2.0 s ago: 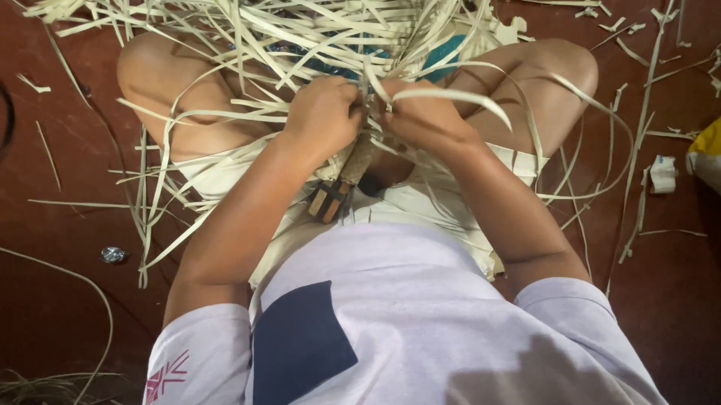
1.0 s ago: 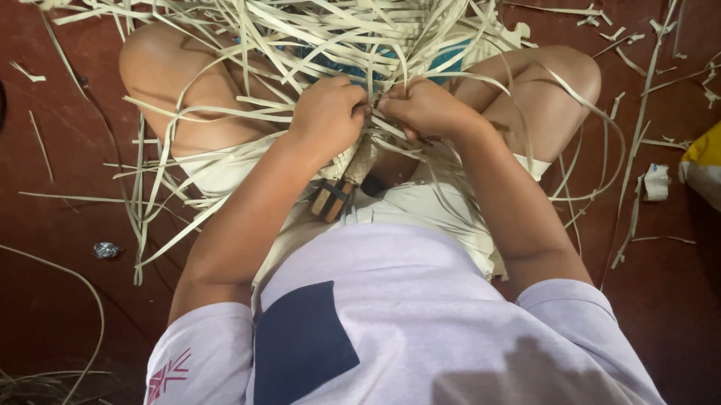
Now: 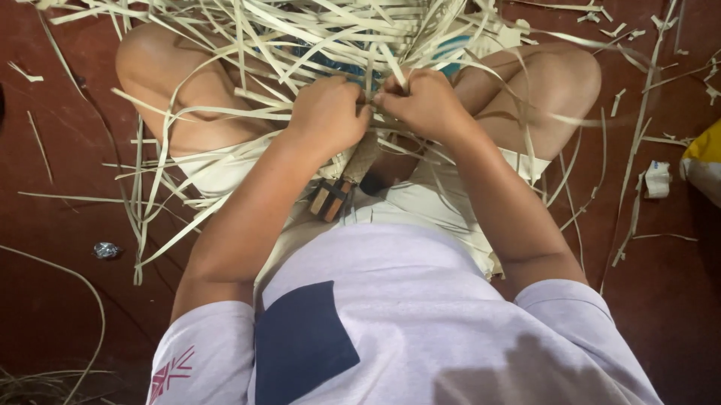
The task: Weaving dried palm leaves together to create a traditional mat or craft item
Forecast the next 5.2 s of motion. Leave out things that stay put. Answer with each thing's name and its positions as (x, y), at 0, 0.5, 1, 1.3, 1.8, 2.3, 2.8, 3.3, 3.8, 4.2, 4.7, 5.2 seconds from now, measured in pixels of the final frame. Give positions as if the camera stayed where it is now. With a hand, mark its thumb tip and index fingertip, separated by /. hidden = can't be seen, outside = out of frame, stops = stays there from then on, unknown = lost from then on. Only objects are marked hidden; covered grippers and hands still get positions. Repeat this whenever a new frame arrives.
woven palm leaf piece on wooden sticks: (371, 93) (376, 97) (376, 102) (384, 98) (385, 101) (384, 95) (386, 98) (380, 94) (378, 92) (374, 93) (368, 110) (354, 106)
left hand: (364, 108)/(353, 105) (363, 106)/(357, 114) (361, 106)/(349, 112) (372, 99)/(351, 119) (369, 114)/(353, 111) (365, 103)/(357, 109) (362, 97)/(353, 120) (367, 109)/(351, 115) (363, 102)/(349, 120) (354, 112)/(334, 125) (344, 127)/(330, 122) (347, 127)/(336, 119)
right hand: (383, 100)/(392, 99) (382, 136)/(384, 147) (616, 110)/(620, 119) (552, 79)/(593, 82) (509, 223)/(508, 198) (440, 234)/(421, 216) (377, 174)/(390, 128) (559, 275)/(535, 261) (439, 68)/(431, 72) (423, 68)/(412, 76) (412, 128)/(413, 114) (359, 129)/(357, 124)

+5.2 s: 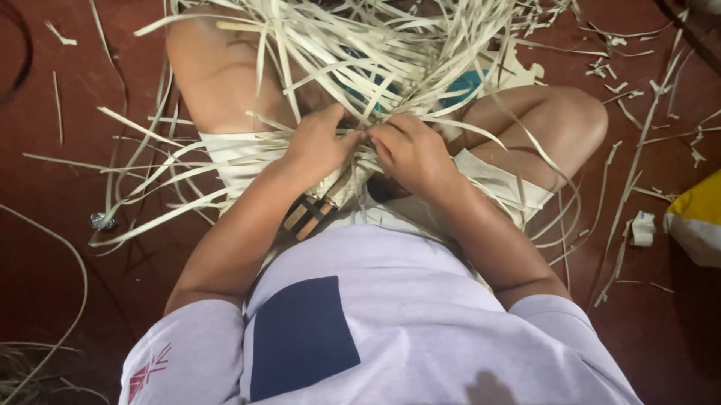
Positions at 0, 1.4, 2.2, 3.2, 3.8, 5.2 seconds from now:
woven palm leaf piece on wooden sticks: (372, 116) (355, 138) (359, 115) (364, 115) (375, 117) (371, 117)
left hand: (362, 135)/(351, 125) (335, 146)/(324, 125) (348, 119)/(343, 124) (349, 119)/(343, 123) (352, 125)/(348, 120) (360, 122)/(357, 128)
right hand: (374, 138)/(373, 134) (305, 112)/(296, 114) (366, 136)/(360, 131) (373, 129)/(376, 127) (429, 119)/(435, 118) (384, 142)/(387, 151)

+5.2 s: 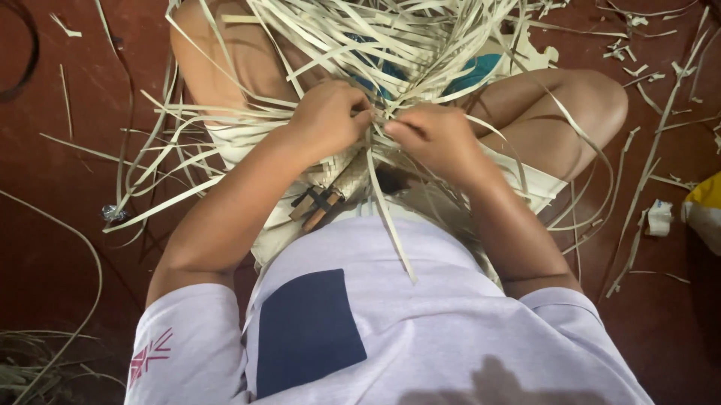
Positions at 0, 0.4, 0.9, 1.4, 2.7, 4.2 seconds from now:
right hand: (392, 131)/(395, 141) (377, 132)/(382, 133) (378, 149)/(380, 145) (397, 100)/(388, 103) (396, 125)/(396, 113) (577, 69)/(597, 53)

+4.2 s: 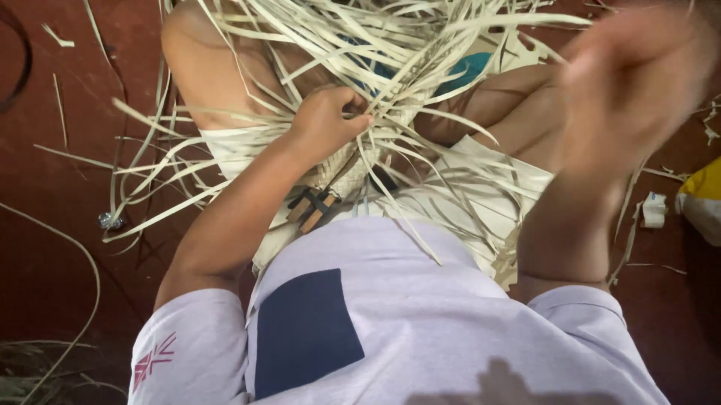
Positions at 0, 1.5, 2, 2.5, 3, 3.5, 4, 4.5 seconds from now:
left hand: (366, 119)/(359, 112) (356, 107)/(366, 93) (252, 116)/(247, 117) (274, 101)/(285, 81) (354, 111)/(350, 111) (354, 108)/(356, 109) stops
right hand: (565, 66)/(584, 50) (328, 122)/(307, 112) (384, 123)/(376, 118) (352, 47)/(338, 35) (374, 140)/(373, 144) (372, 130)/(375, 131) (384, 116)/(387, 115) (413, 118)/(417, 118)

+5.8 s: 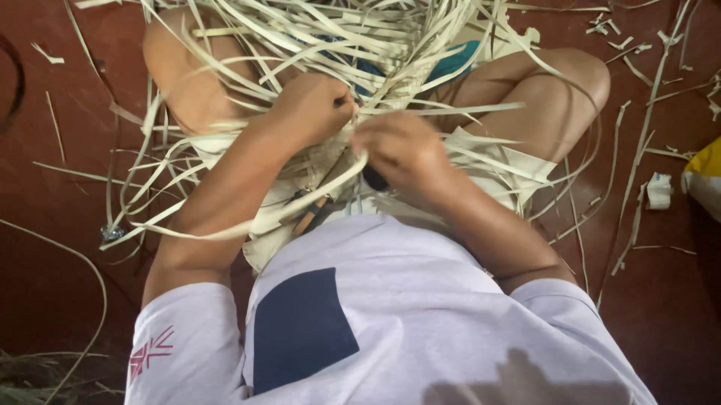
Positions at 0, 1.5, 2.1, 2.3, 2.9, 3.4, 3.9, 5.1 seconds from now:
woven palm leaf piece on wooden sticks: (370, 99) (370, 96) (371, 97) (375, 96) (373, 97) (372, 98) (372, 97) (359, 121)
left hand: (349, 109)/(343, 111) (357, 108)/(353, 104) (358, 112)/(353, 109) (363, 111)/(353, 111) (363, 108)/(354, 112) (367, 122)/(352, 104) (362, 117)/(357, 105) (354, 105)/(348, 100)
right hand: (360, 149)/(353, 137) (375, 119)/(376, 111) (378, 102)/(397, 101) (383, 140)/(388, 143) (386, 151)/(387, 149) outside/(640, 13) (444, 146)/(412, 151) (356, 107)/(342, 109)

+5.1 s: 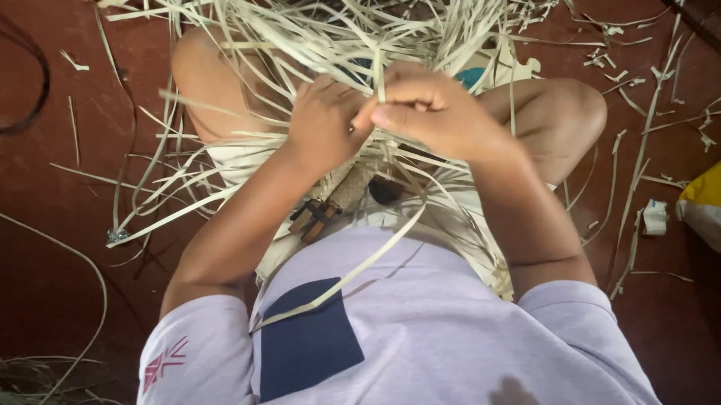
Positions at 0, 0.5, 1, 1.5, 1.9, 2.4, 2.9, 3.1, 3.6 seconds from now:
woven palm leaf piece on wooden sticks: (374, 130) (378, 121) (375, 107) (371, 108) (370, 107) (370, 108) (368, 109) (370, 109) (374, 110)
right hand: (374, 116)/(361, 118) (351, 68)/(348, 58) (379, 127)/(379, 127) (366, 133)/(375, 136) (381, 123)/(382, 121) (387, 120)/(384, 114) (378, 121)/(376, 119) (378, 118)/(381, 114) (391, 123)/(391, 119)

